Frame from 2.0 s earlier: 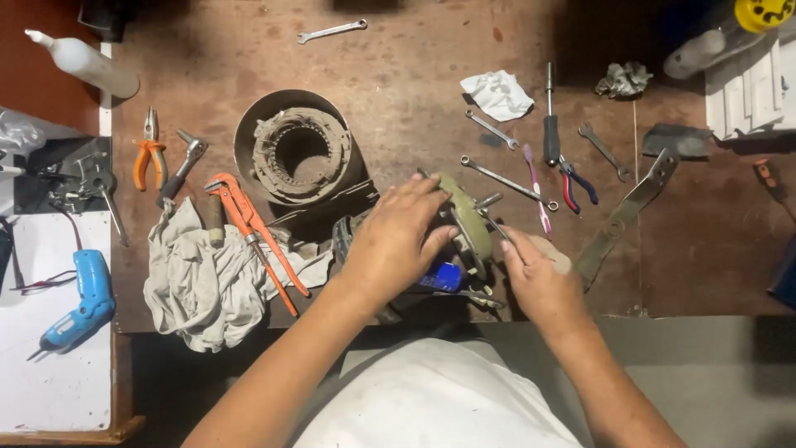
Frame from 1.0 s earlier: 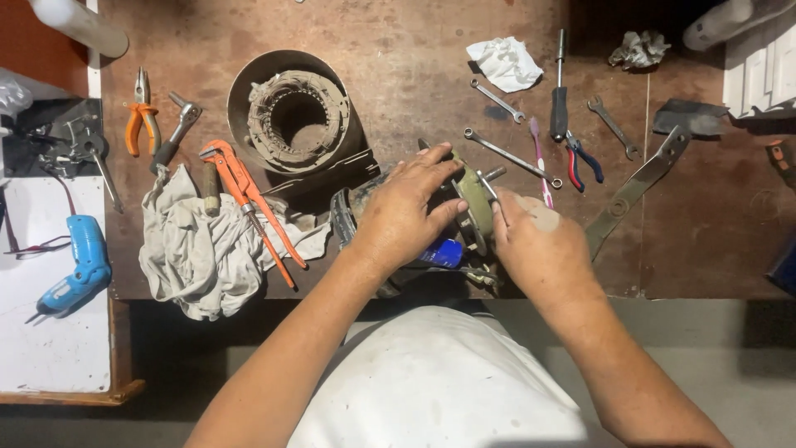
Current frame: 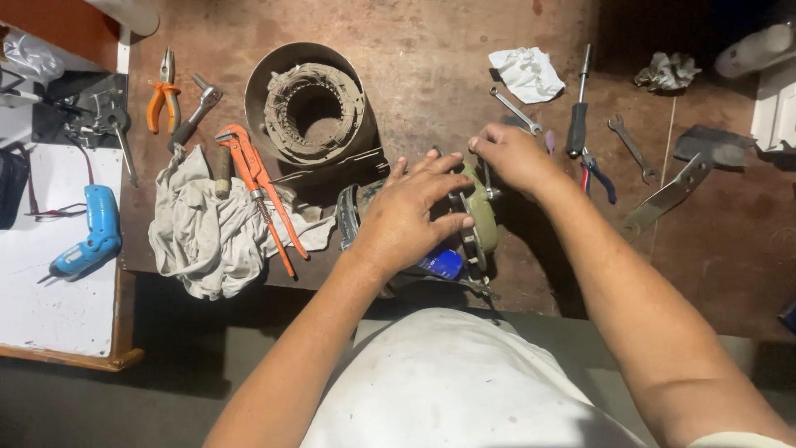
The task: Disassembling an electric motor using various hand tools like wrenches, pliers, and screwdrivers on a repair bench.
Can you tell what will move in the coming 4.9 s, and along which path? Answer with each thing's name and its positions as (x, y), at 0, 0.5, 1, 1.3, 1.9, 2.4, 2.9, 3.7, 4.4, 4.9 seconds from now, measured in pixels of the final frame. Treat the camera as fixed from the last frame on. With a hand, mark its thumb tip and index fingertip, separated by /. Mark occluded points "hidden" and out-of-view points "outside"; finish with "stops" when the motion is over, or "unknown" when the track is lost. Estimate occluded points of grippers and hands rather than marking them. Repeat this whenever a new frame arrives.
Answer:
silver combination wrench: (485, 168) (482, 147) (482, 147) (482, 147) (540, 131) (537, 182) (553, 140) (516, 193) (484, 144) (523, 176)
left hand: (471, 221)/(471, 179) (476, 217)/(471, 176) (331, 188)/(327, 156) (410, 264)/(318, 217) (406, 250)/(333, 219) (358, 233)/(324, 223) (336, 235)/(338, 237) (339, 230)/(346, 231) (340, 234)/(348, 233) (338, 236)/(348, 236)
right hand: (470, 144)/(478, 154) (499, 170)/(504, 186) (490, 165)/(504, 155) (498, 172)/(513, 152) (564, 135)/(575, 133) (530, 192)/(529, 181) (546, 140)/(537, 139) (505, 200)/(509, 189) (468, 127)/(484, 133) (517, 192)/(512, 176)

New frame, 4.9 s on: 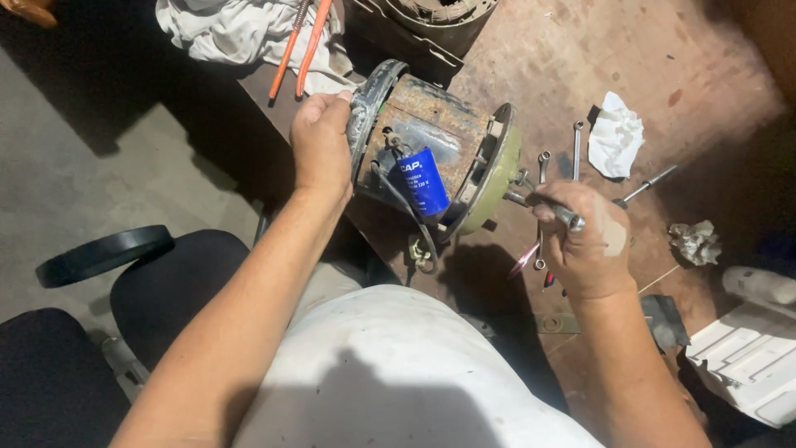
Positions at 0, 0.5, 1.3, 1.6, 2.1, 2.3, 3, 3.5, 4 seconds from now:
silver combination wrench: (550, 203) (558, 193) (567, 145) (546, 151) (557, 198) (553, 197) (589, 145) (551, 185) (581, 138)
left hand: (355, 93)/(363, 104) (344, 91)/(352, 109) (344, 95)/(350, 116) (345, 97)/(347, 120) (345, 95)/(349, 118) (345, 95)/(349, 118) (356, 101)/(360, 113) (350, 103)/(356, 117) (353, 106)/(357, 120)
right hand: (534, 210)/(540, 196) (557, 194)/(551, 183) (577, 119)/(569, 151) (554, 123)/(545, 142) (570, 198)/(555, 188) (557, 195)/(548, 187) (595, 126)/(568, 144) (539, 180)/(544, 178) (594, 112)/(579, 134)

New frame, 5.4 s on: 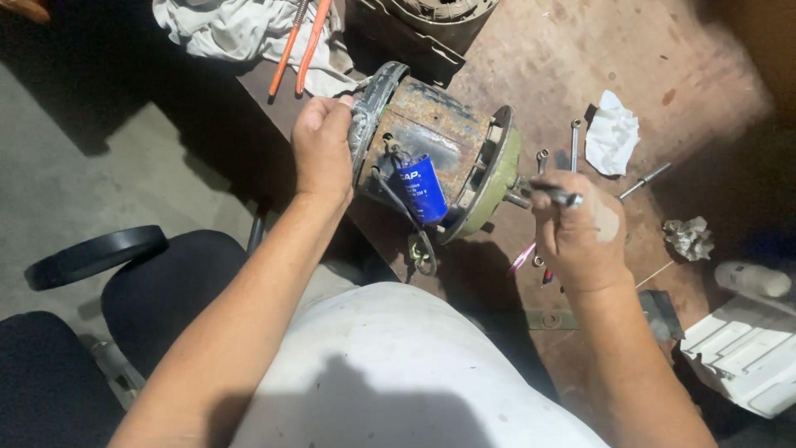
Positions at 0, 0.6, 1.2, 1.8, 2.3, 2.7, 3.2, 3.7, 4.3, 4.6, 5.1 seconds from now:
silver combination wrench: (545, 192) (536, 149) (550, 201) (563, 144) (567, 155) (573, 187) (563, 164) (550, 149) (552, 190) (536, 191) (573, 150)
right hand: (533, 190)/(534, 182) (540, 124)/(531, 141) (536, 203)/(540, 188) (574, 127)/(554, 145) (584, 121)/(582, 139) (569, 182)/(559, 174) (562, 150)/(530, 166) (548, 123)/(542, 140) (556, 193)/(550, 186) (526, 191)/(532, 203) (599, 121)/(572, 140)

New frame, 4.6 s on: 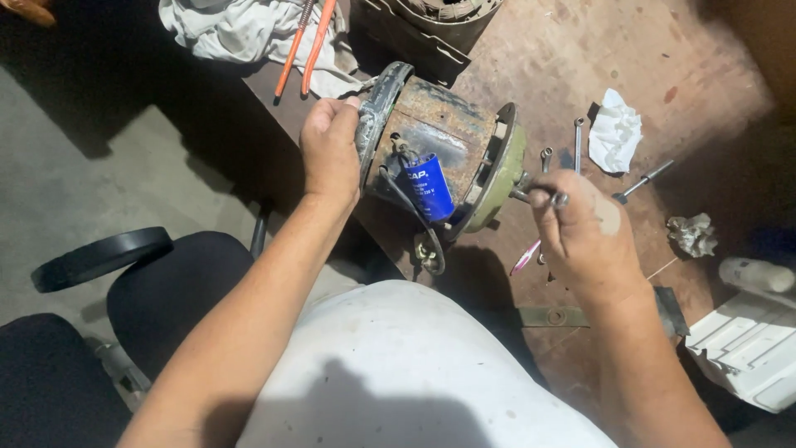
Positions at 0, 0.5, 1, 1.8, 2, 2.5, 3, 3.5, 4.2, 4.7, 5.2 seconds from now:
electric motor with green end cap and blue capacitor: (439, 152) (438, 155) (438, 153) (434, 156) (437, 159) (439, 156) (436, 158) (439, 159) (436, 161) (437, 160) (432, 166)
silver combination wrench: (541, 190) (577, 149) (546, 197) (533, 181) (548, 198) (566, 192) (554, 206) (531, 153) (548, 182) (549, 179) (555, 234)
left hand: (363, 102)/(366, 120) (361, 105)/(362, 119) (360, 100)/(363, 118) (360, 105)/(361, 122) (360, 107)/(362, 124) (360, 106)/(362, 121) (358, 108)/(363, 121) (360, 109)/(360, 123) (362, 109)/(364, 123) (363, 115)/(367, 127) (355, 126)/(355, 132)
right hand: (531, 191)/(537, 202) (602, 121)/(575, 140) (540, 206)/(542, 197) (537, 194)/(532, 186) (525, 192)/(526, 188) (562, 165)/(545, 182) (575, 202)/(558, 200) (533, 125)/(528, 141) (519, 184)/(518, 186) (524, 182)/(519, 192) (578, 232)/(556, 228)

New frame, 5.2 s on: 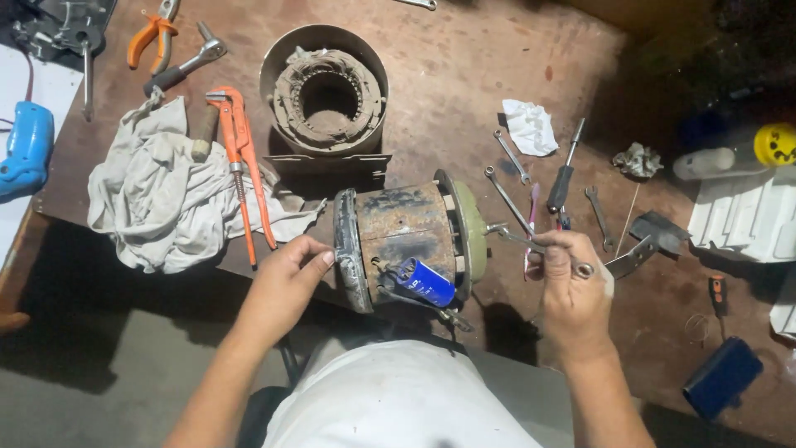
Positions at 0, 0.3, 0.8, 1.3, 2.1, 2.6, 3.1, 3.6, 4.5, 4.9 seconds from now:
silver combination wrench: (537, 248) (509, 263) (485, 188) (522, 241) (511, 246) (524, 183) (514, 272) (513, 220) (511, 267) (506, 249)
left hand: (329, 255)/(332, 257) (318, 259)/(314, 266) (309, 260)/(308, 271) (308, 263)/(312, 273) (313, 267)/(311, 276) (315, 270)/(317, 279) (298, 284)/(303, 282) (303, 270)/(309, 273) (306, 267)/(314, 272) (307, 265)/(316, 269)
right hand: (554, 239)/(535, 241) (515, 273)/(510, 256) (475, 161)/(489, 187) (527, 238)/(522, 234) (508, 245)/(514, 237) (530, 153)/(535, 175) (523, 286)/(521, 270) (511, 211)/(520, 217) (522, 272)/(514, 262) (502, 245)/(506, 239)

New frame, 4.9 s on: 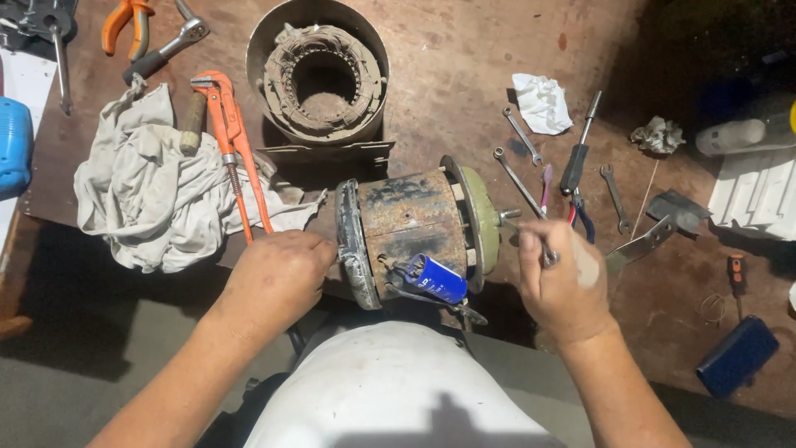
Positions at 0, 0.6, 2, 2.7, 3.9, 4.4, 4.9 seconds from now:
silver combination wrench: (527, 238) (560, 196) (534, 247) (515, 172) (511, 179) (585, 221) (530, 304)
left hand: (315, 259)/(324, 263) (318, 259)/(327, 259) (315, 262)/(324, 262) (318, 268)/(327, 267) (324, 256)/(330, 255) (333, 264)/(332, 241) (341, 279)/(345, 266)
right hand: (523, 234)/(527, 227) (581, 174)/(566, 191) (541, 245)/(529, 235) (504, 128)/(518, 160) (505, 153)/(522, 179) (600, 196)/(581, 221) (538, 296)/(521, 308)

